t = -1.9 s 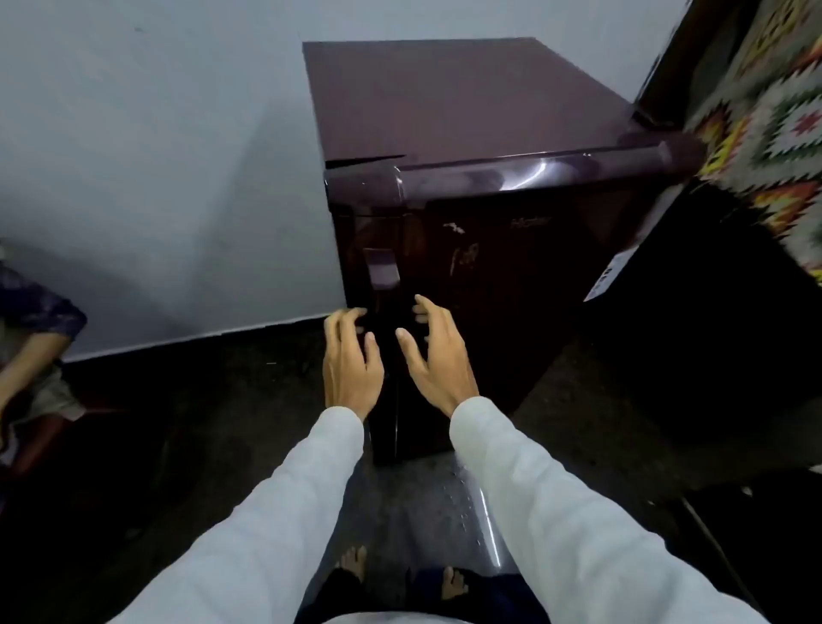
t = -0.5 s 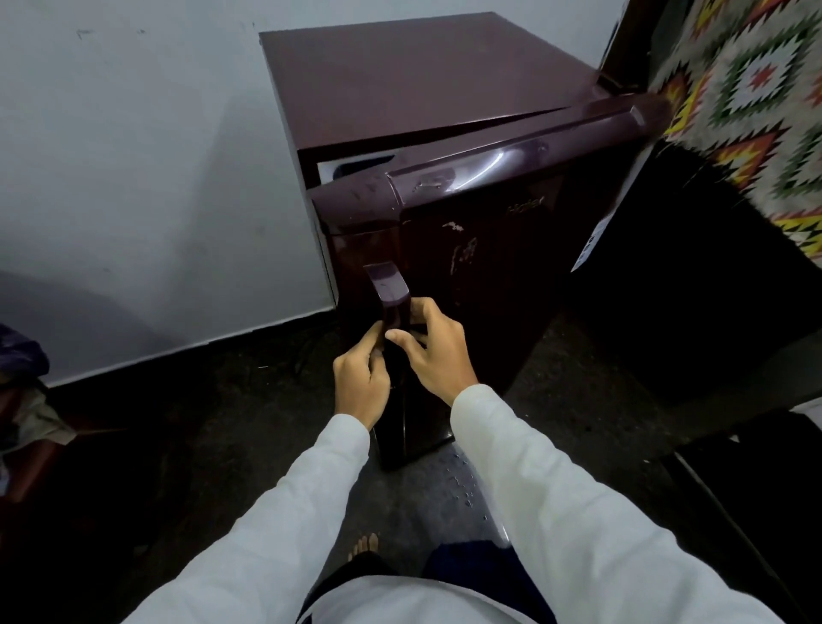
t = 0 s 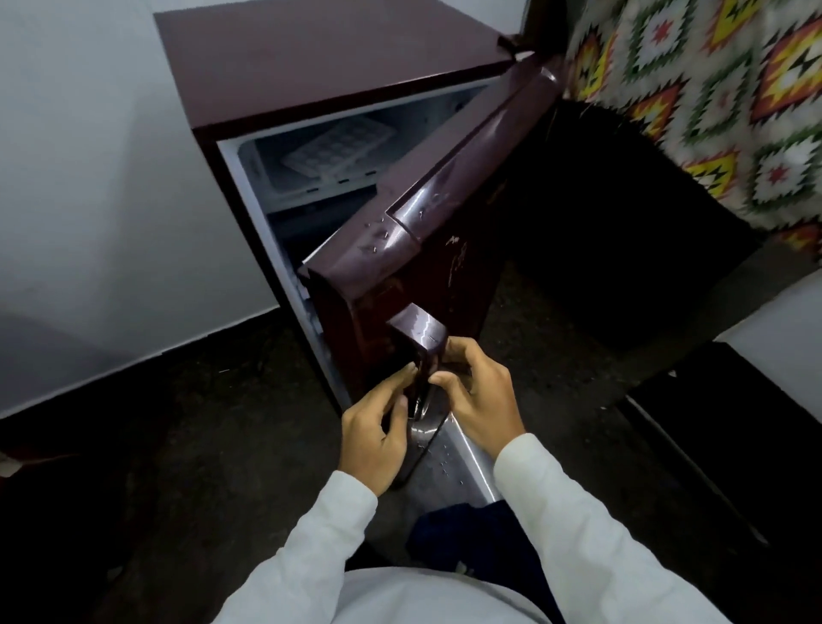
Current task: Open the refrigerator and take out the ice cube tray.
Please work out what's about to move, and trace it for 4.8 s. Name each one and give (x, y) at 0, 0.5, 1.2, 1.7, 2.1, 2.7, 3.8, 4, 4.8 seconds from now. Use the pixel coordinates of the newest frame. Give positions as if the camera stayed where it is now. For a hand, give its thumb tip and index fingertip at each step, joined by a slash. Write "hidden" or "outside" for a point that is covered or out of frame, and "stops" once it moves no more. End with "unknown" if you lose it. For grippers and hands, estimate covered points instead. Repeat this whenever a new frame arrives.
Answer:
maroon refrigerator door: (443, 257) (509, 299) (595, 320) (647, 307) (610, 263) stops
white ice cube tray: (338, 147) (338, 147) (338, 147) (338, 147) (338, 147) (338, 147) (345, 153) (354, 154) (469, 288)
left hand: (399, 396)/(408, 365) (469, 450)/(475, 423) (608, 458)/(636, 425) (608, 433)/(631, 396) (508, 372)/(506, 335) (347, 198)/(334, 176) (314, 173)/(320, 166) (311, 181)/(313, 159) (408, 272)/(409, 261)
right hand: (435, 373)/(437, 349) (552, 459)/(573, 447) (642, 440)/(697, 440) (665, 429)/(678, 430) (517, 358)/(529, 344) (393, 196)/(410, 171) (372, 142)/(383, 132) (382, 151)/(403, 142) (536, 316)/(535, 316)

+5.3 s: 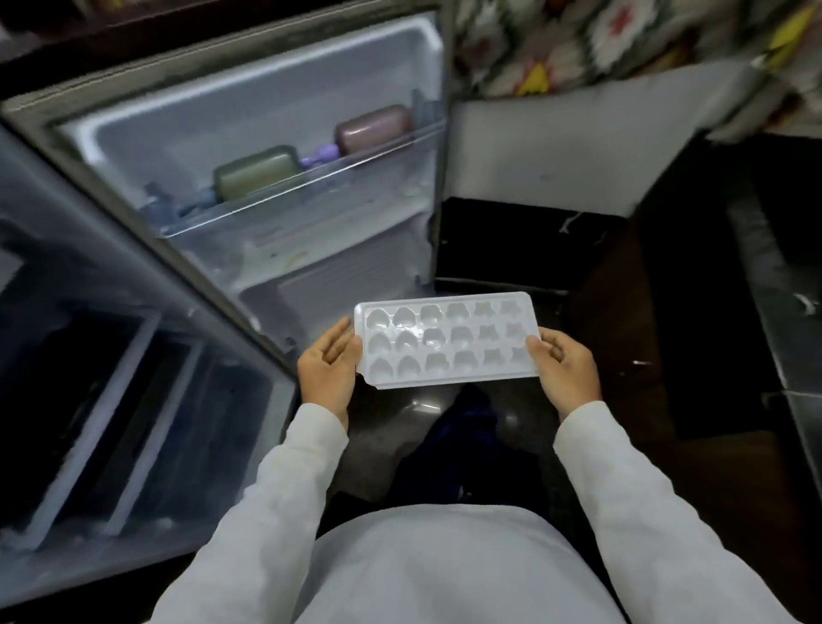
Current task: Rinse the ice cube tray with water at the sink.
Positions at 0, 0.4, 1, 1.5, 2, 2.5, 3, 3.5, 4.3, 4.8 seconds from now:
white ice cube tray: (447, 340) (610, 302) (810, 233) outside outside outside outside outside outside outside
left hand: (361, 340)/(353, 322) (526, 281)/(527, 268) (742, 185)/(748, 184) outside outside outside outside outside outside outside
right hand: (529, 340)/(523, 332) (684, 337)/(676, 329) outside outside outside outside outside outside outside outside

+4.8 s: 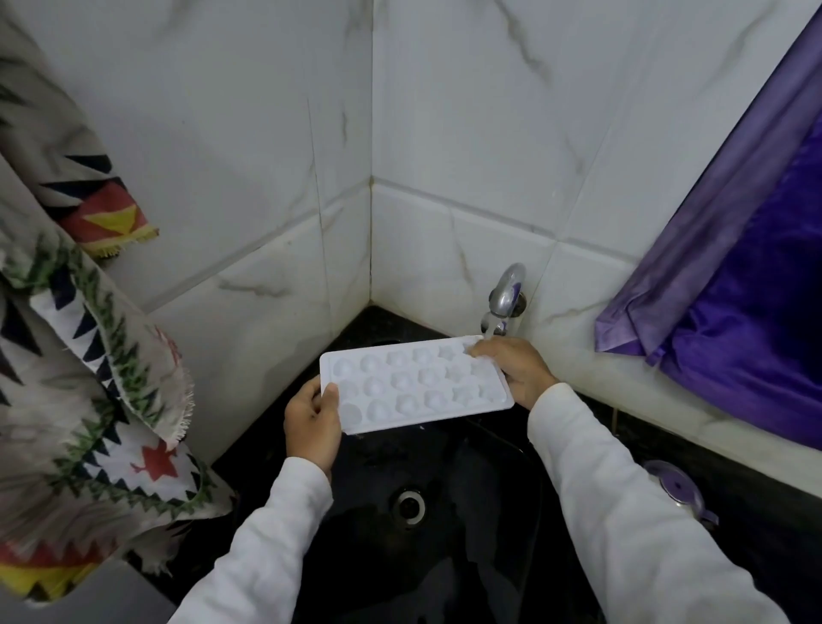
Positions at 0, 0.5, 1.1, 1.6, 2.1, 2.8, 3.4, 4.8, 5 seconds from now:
white ice cube tray: (416, 383) (409, 391) (416, 390) (419, 387) (426, 380) (410, 365) (411, 367) (429, 421) (432, 413)
left hand: (332, 387)/(344, 375) (328, 389)/(340, 379) (337, 390)/(345, 380) (341, 386)/(347, 375) (359, 382)/(359, 368) (332, 377)/(339, 368) (336, 374)/(343, 362) (355, 420)/(354, 418) (354, 416)/(355, 417)
right hand: (468, 353)/(468, 352) (490, 323)/(491, 327) (490, 321)/(488, 333) (481, 377)/(482, 363) (485, 367)/(480, 357) (477, 359)/(479, 363) (475, 388)/(476, 370) (496, 444)/(496, 435) (503, 438)/(503, 431)

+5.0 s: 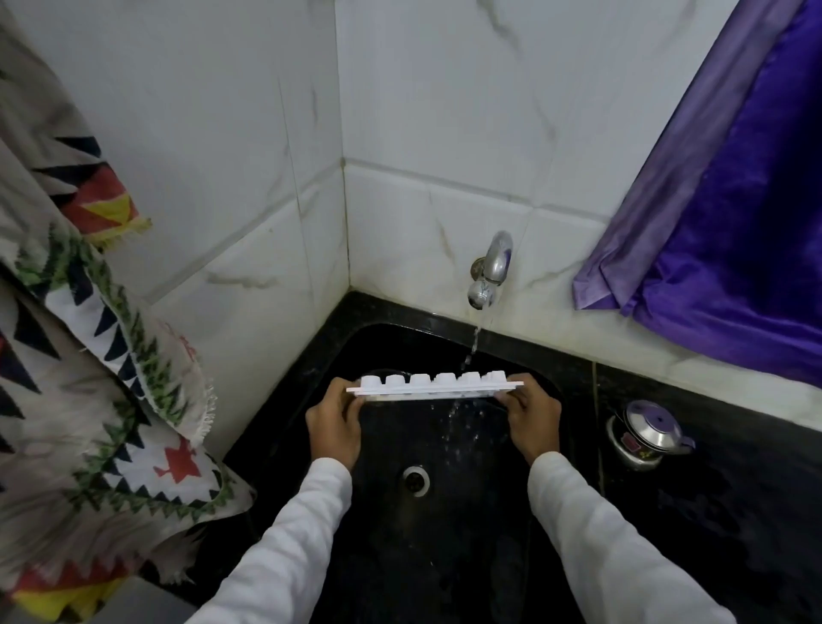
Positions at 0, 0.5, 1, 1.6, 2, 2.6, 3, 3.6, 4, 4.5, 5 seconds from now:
white ice cube tray: (434, 385) (442, 400) (441, 369) (441, 372) (438, 368) (437, 358) (443, 348) (439, 348) (439, 345) (432, 348) (428, 351)
left hand: (359, 398)/(360, 398) (368, 411)/(373, 409) (374, 373)/(375, 357) (376, 371)/(377, 356) (375, 362)/(377, 349) (375, 359)/(380, 347) (379, 348)/(386, 336) (376, 346)/(383, 335) (374, 345)/(379, 336) (363, 351)/(374, 347) (361, 354)/(370, 347)
right hand: (501, 399)/(501, 393) (502, 409)/(506, 405) (505, 365)/(504, 342) (481, 354)/(468, 346) (478, 351)/(467, 343) (478, 346)/(481, 331) (481, 346)/(475, 342) (476, 343)/(474, 343) (477, 348)/(485, 337) (463, 371)/(473, 358) (460, 378)/(466, 364)

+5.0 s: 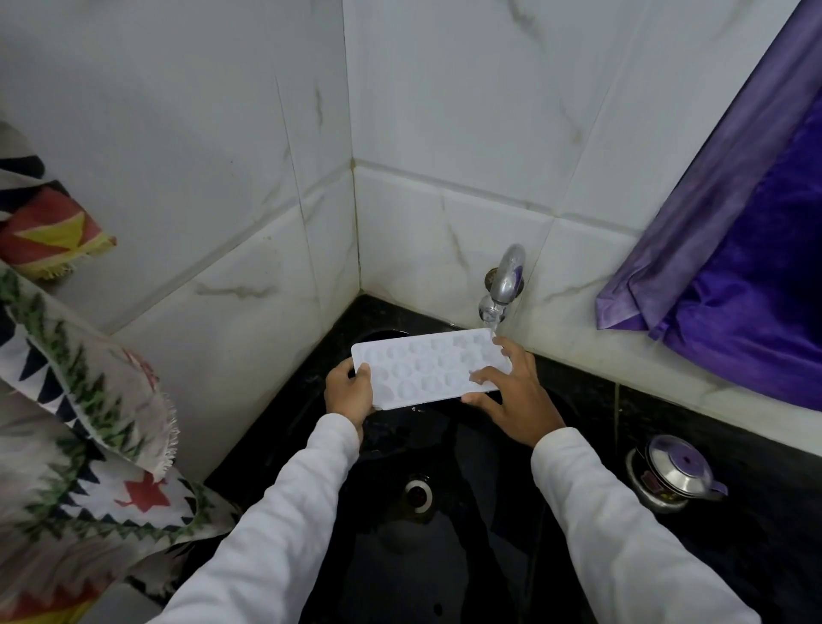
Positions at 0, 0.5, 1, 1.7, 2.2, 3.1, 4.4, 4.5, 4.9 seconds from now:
white ice cube tray: (432, 368) (438, 397) (438, 422) (450, 406) (459, 423) (466, 383) (461, 363) stops
left hand: (361, 368)/(371, 360) (366, 392)/(374, 382) (364, 416)/(366, 408) (368, 415)/(375, 406) (386, 408)/(390, 398) (403, 368)/(412, 361) (393, 357)/(402, 350) (393, 358)/(404, 350) (392, 353)/(401, 344)
right hand: (464, 399)/(471, 384) (507, 394)/(518, 387) (505, 439)/(512, 429) (527, 421)/(531, 411) (527, 438)/(528, 427) (499, 368)/(483, 365) (502, 368)/(485, 359) (498, 370)/(478, 364) (488, 371)/(475, 361)

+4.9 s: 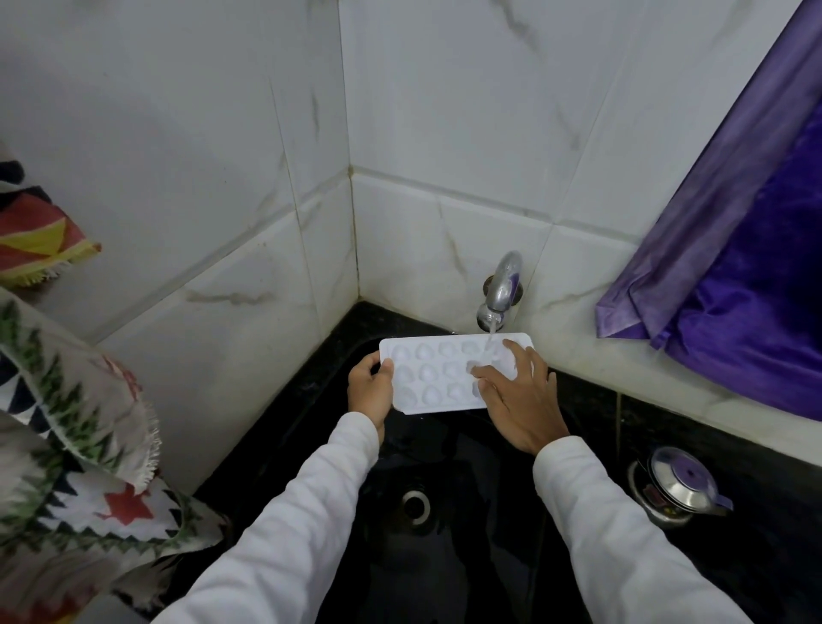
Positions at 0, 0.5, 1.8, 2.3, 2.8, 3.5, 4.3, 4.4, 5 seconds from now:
white ice cube tray: (460, 373) (457, 375) (457, 390) (444, 427) (452, 395) (464, 426) (493, 395) stops
left hand: (387, 361)/(397, 352) (384, 363)/(395, 358) (382, 377)/(393, 372) (371, 408)/(375, 401) (364, 394)/(366, 379) (386, 407)/(390, 391) (418, 374)/(426, 366) stops
right hand: (486, 380)/(472, 370) (477, 383)/(485, 372) (504, 396)/(536, 377) (520, 436)/(515, 425) (546, 416)/(538, 405) (540, 444)/(542, 433) (495, 387)/(485, 382) stops

